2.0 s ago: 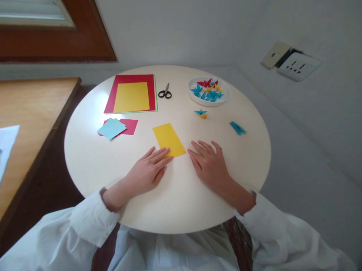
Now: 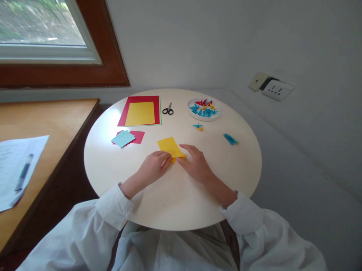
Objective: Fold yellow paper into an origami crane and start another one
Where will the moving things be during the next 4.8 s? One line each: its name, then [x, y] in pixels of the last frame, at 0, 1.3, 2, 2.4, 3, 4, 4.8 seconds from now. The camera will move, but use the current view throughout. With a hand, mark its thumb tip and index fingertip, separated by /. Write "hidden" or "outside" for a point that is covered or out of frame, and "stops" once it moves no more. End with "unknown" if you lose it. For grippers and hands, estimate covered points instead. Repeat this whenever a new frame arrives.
yellow paper strip: [171, 148] [175, 154] [173, 157] [176, 162] [175, 154] [173, 160] [178, 158]
left hand: [171, 159]/[173, 160] [174, 135]/[174, 139] [175, 138]/[174, 142] [172, 142]/[172, 145] [175, 137]/[173, 139] [172, 142]/[173, 145] [170, 141]/[171, 144]
right hand: [180, 158]/[179, 147] [176, 139]/[176, 132] [178, 138]/[178, 141] [175, 141]/[176, 144] [179, 135]/[179, 135] [175, 141]/[176, 144] [178, 139]/[179, 142]

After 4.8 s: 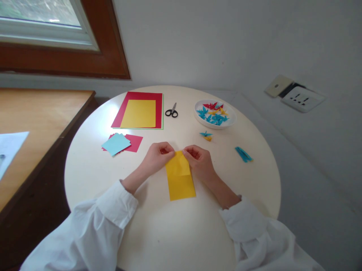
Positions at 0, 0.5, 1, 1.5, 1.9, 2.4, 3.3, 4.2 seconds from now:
yellow paper strip: [180, 176] [185, 173] [188, 162] [179, 172] [174, 178] [172, 175] [174, 171] [182, 173]
left hand: [173, 154]/[173, 157] [172, 153]/[172, 156] [170, 141]/[169, 144] [177, 150]/[176, 156] [177, 155]/[177, 160] [174, 153]/[175, 156] [175, 149]/[174, 153] [170, 152]/[170, 156]
right hand: [183, 152]/[183, 155] [186, 148]/[188, 150] [197, 142]/[198, 142] [184, 149]/[186, 152] [180, 155]/[181, 157] [185, 153]/[183, 155] [183, 152]/[182, 155] [186, 150]/[186, 154]

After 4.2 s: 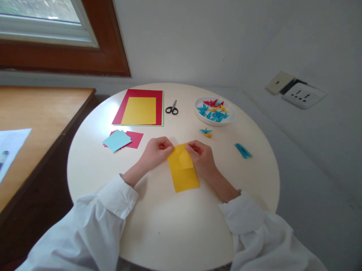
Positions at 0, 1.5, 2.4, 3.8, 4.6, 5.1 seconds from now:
yellow paper strip: [182, 168] [175, 170] [178, 152] [179, 173] [176, 167] [177, 163]
left hand: [171, 148]/[170, 152] [177, 150]/[174, 156] [171, 139]/[166, 146] [173, 159]/[178, 146] [170, 157]/[174, 147] [171, 159]/[180, 155]
right hand: [186, 146]/[186, 150] [184, 149]/[183, 150] [179, 147]/[180, 146] [190, 162]/[182, 160] [192, 153]/[190, 150] [197, 148]/[199, 153]

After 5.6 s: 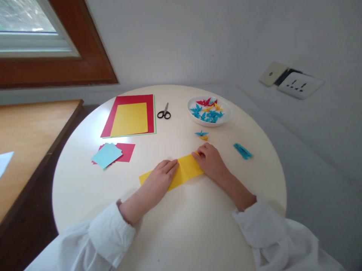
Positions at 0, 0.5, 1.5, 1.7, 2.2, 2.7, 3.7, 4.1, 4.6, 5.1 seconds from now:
left hand: [171, 172]/[178, 165] [172, 174]/[180, 166] [176, 177]/[182, 166] [175, 177]/[181, 166] [181, 182]/[180, 171] [174, 171]/[173, 178] [167, 172]/[173, 164] [172, 179]/[177, 175] [170, 181]/[177, 176] [169, 181]/[176, 178]
right hand: [194, 152]/[196, 159] [195, 153]/[196, 158] [198, 154]/[200, 162] [198, 155]/[200, 162] [198, 154]/[200, 157] [195, 181]/[189, 160] [195, 155]/[191, 158] [194, 155]/[191, 157] [194, 157]/[190, 157] [196, 159]/[190, 159]

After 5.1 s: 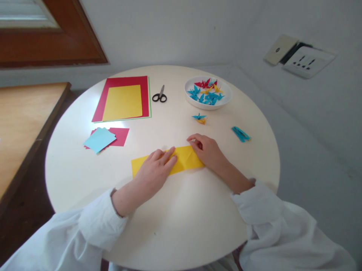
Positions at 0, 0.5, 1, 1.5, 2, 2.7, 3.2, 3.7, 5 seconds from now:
yellow paper strip: [170, 163] [169, 162] [156, 165] [156, 165] [164, 161] [162, 160] [123, 98] [126, 107] [124, 110]
small yellow paper square: hidden hidden [190, 156] [193, 151] [195, 148] [196, 146] [195, 147] [195, 147] [185, 150]
left hand: [165, 164]/[172, 162] [164, 165]/[173, 160] [165, 165]/[175, 159] [165, 165]/[175, 159] [176, 169]/[171, 144] [166, 164]/[169, 150] [129, 102]/[123, 91] [132, 103]/[129, 93] [176, 155]/[178, 155]
right hand: [193, 142]/[187, 143] [193, 145]/[189, 141] [198, 152]/[193, 140] [201, 148]/[198, 133] [205, 143]/[203, 132] [206, 142]/[205, 131] [205, 141]/[203, 132] [205, 141]/[203, 132] [195, 150]/[188, 153]

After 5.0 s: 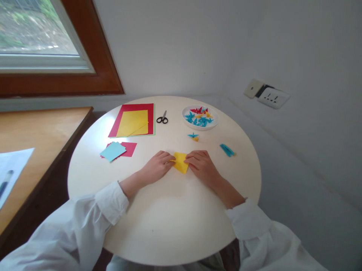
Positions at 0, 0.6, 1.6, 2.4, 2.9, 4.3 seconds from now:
left hand: [173, 165]/[175, 166] [174, 181]/[184, 167] [174, 179]/[178, 170] [176, 180]/[180, 168] [176, 181]/[181, 167] [181, 179]/[184, 166]

